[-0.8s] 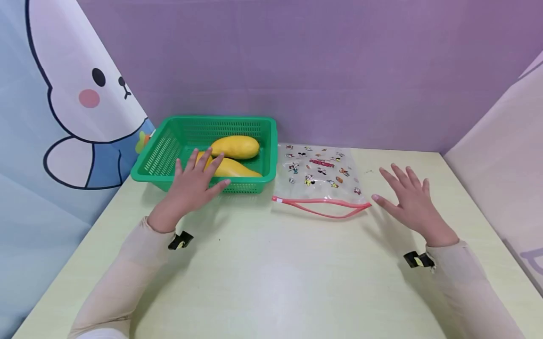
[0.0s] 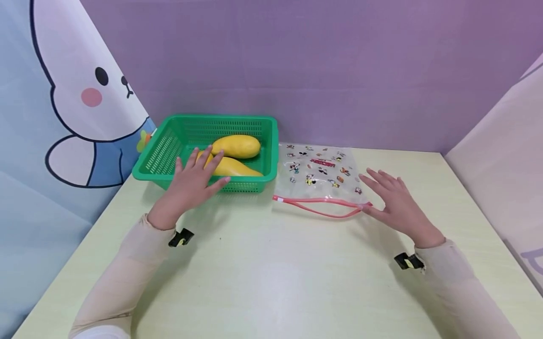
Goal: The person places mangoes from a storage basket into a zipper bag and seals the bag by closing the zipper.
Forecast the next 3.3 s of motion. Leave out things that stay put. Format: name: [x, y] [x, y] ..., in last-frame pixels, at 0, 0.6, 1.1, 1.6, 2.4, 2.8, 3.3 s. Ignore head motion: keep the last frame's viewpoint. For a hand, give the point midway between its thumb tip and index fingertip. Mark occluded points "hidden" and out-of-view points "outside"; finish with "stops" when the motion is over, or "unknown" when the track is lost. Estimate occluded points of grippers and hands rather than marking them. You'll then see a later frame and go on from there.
right hand: [359, 192] [347, 199] [340, 201] [338, 203] [340, 203] [343, 196] [346, 186]

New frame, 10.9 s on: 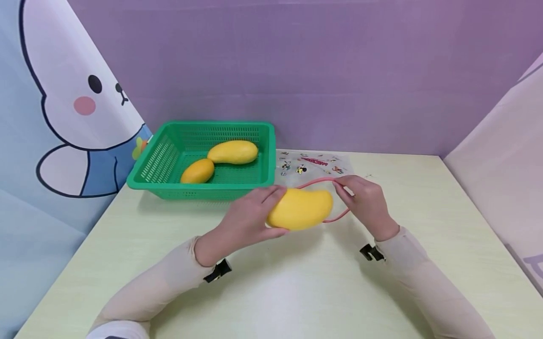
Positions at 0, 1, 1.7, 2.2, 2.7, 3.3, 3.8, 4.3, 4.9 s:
large yellow mango: [298, 208] [308, 208] [315, 209] [313, 203] [315, 203] [315, 200] [315, 198] [313, 192] [311, 189]
left hand: [285, 212] [302, 212] [312, 215] [312, 205] [314, 206] [316, 204] [313, 203] [308, 197] [305, 189]

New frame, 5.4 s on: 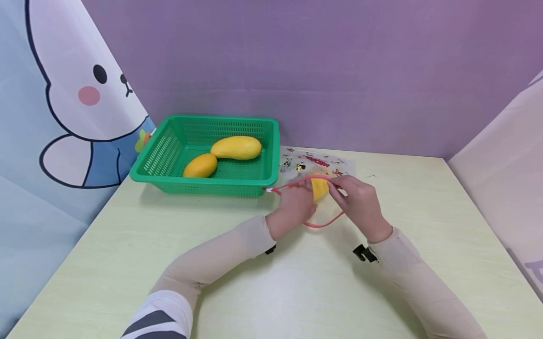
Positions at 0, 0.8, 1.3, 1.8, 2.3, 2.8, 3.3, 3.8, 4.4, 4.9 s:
left hand: [310, 194] [319, 215] [300, 195] [261, 168] [246, 164] [235, 161] [225, 154] [212, 151] [205, 155] [201, 156]

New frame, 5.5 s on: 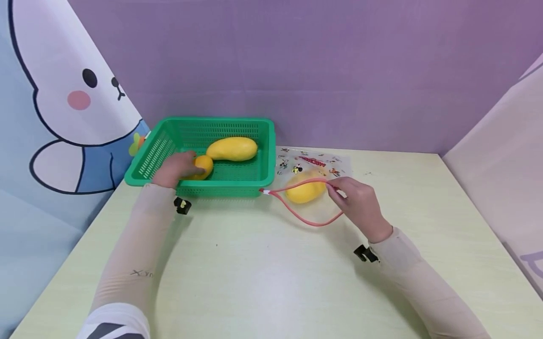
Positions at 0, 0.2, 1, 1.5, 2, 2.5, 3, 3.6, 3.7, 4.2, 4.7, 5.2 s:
small orange-yellow mango: [199, 169] [201, 169] [197, 167] [196, 168] [198, 169] [198, 167] [198, 164] [198, 160] [198, 160] [202, 154] [199, 148] [204, 148]
left hand: [199, 164] [200, 166] [200, 168] [198, 167] [199, 166] [197, 168] [197, 165] [198, 158] [198, 156] [201, 151] [200, 147] [205, 146]

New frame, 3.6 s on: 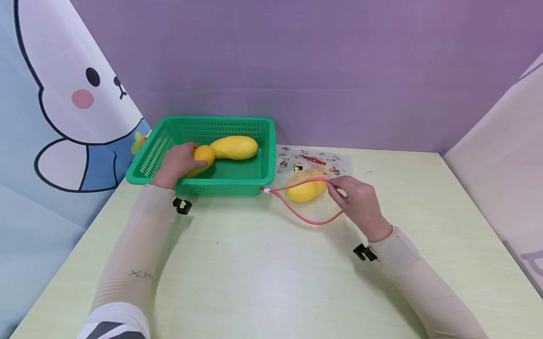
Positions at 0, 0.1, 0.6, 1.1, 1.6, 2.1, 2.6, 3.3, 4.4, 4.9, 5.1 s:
small orange-yellow mango: [201, 159] [201, 158] [204, 153] [205, 148] [209, 148] [215, 150] [220, 154] [224, 160] [242, 177] [252, 186] [256, 191]
left hand: [200, 156] [200, 155] [202, 150] [202, 146] [207, 145] [213, 148] [218, 152] [222, 158] [241, 176] [250, 185] [255, 190]

